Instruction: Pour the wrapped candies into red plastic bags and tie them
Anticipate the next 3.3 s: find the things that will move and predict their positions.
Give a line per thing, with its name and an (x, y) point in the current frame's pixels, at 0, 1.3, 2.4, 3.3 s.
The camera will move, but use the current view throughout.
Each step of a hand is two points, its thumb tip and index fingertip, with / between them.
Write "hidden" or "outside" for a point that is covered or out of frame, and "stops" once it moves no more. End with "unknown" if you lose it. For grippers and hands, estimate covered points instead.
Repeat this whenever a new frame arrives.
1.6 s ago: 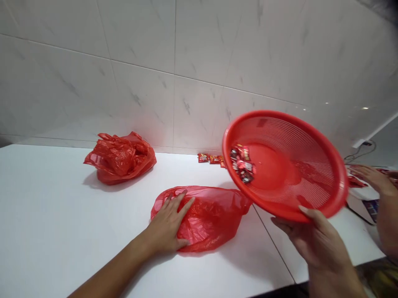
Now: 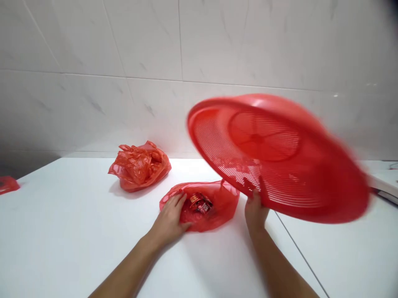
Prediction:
red plastic colander: (274, 156) (393, 253) (369, 236) (369, 236)
small red plastic bag: (202, 206) (203, 204) (201, 207) (205, 182)
left hand: (189, 222)/(189, 195) (176, 202)/(175, 200) (178, 229)/(177, 185) (161, 145)/(173, 162)
right hand: (257, 189)/(263, 179) (334, 208)/(311, 197) (222, 200)/(233, 188) (247, 146)/(242, 147)

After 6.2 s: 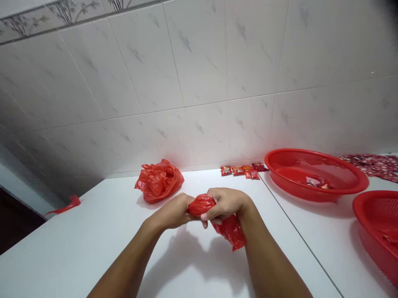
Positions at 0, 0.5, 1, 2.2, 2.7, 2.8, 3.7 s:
small red plastic bag: (219, 217) (197, 232) (200, 204) (221, 218) (221, 223) (223, 222) (217, 239)
right hand: (201, 222)/(208, 228) (177, 208)/(178, 212) (203, 199)/(203, 208) (218, 216)/(214, 214) (217, 229)/(222, 235) (219, 229)/(222, 232) (221, 221)/(219, 222)

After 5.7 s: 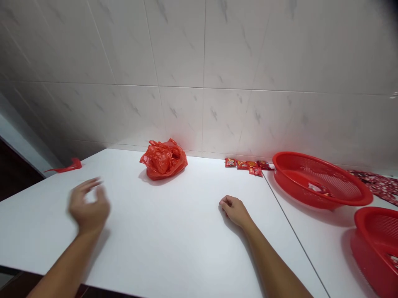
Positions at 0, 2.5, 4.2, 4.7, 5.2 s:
small red plastic bag: hidden (220, 193) (260, 193) (258, 194) (218, 197)
crumpled bunch of red plastic bags: (162, 157) (185, 158) (214, 193) (223, 179) (192, 168)
large red plastic bag: (164, 164) (164, 164) (164, 164) (164, 164) (141, 159)
right hand: (221, 204)/(222, 207) (234, 188)/(232, 181) (276, 191)/(271, 191) (271, 189)/(261, 191) (240, 194)/(237, 194)

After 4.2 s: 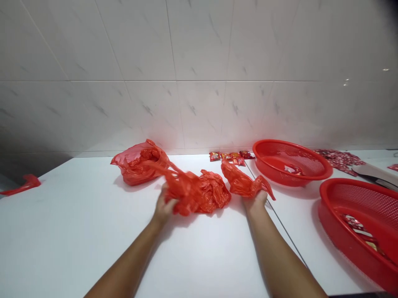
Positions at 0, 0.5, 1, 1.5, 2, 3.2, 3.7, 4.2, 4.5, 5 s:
small red plastic bag: (244, 183) (241, 184) (204, 193) (224, 176) (215, 185) (192, 193) (197, 200) (196, 203) (200, 203) (205, 207)
crumpled bunch of red plastic bags: (194, 192) (206, 175) (173, 169) (143, 163) (139, 168) stops
large red plastic bag: (140, 163) (140, 163) (98, 164) (82, 165) stops
left hand: (178, 193)/(178, 186) (214, 190)/(209, 179) unknown
right hand: (257, 179)/(253, 179) (252, 177)/(244, 181) (225, 187)/(222, 187) (228, 182)/(229, 179) (216, 202)/(207, 208) (188, 216)/(179, 212) (203, 217)/(210, 200) (205, 200)/(210, 207) (207, 211)/(211, 191) (216, 214)/(211, 198)

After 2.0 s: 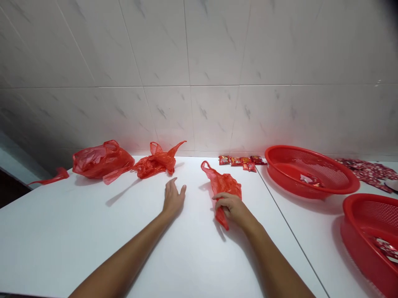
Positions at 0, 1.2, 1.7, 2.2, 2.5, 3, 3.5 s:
small red plastic bag: (224, 189) (200, 195) (205, 203) (203, 205) (207, 206) (212, 210) (206, 205)
left hand: (183, 187)/(177, 179) (196, 211)/(197, 205) (208, 223)/(203, 215) (201, 220)/(195, 207) (199, 205)/(196, 217) (205, 216)/(215, 220) (203, 214)/(200, 197)
right hand: (224, 207)/(215, 212) (196, 218)/(187, 213) (210, 220)/(218, 204) (213, 204)/(218, 211) (215, 215)/(219, 195) (223, 218)/(219, 202) (215, 208)/(210, 197)

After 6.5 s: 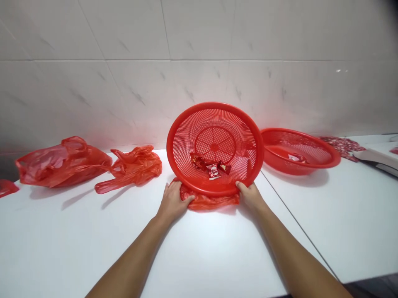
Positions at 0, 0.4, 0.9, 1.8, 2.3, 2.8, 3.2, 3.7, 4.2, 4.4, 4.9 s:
red plastic colander: (215, 149) (206, 152) (197, 158) (304, 186) (390, 208) (367, 197) stops
small red plastic bag: (211, 201) (207, 195) (207, 196) (205, 185) (206, 186) (204, 188) (202, 185) (206, 185) (207, 181) (206, 182) (212, 183)
handful of wrapped candies: (210, 166) (212, 166) (206, 191) (206, 191) (206, 191) (206, 191) (194, 194) (203, 188) (212, 180) (212, 181) (226, 181)
left hand: (192, 196)/(189, 184) (186, 192)/(181, 185) (190, 199)/(187, 180) (193, 200)/(190, 184) (194, 201)/(192, 183) (193, 202)/(198, 181) (186, 202)/(188, 178) (194, 198)/(191, 177) (183, 189)/(179, 177) (174, 184)/(166, 176) (190, 168)/(172, 179)

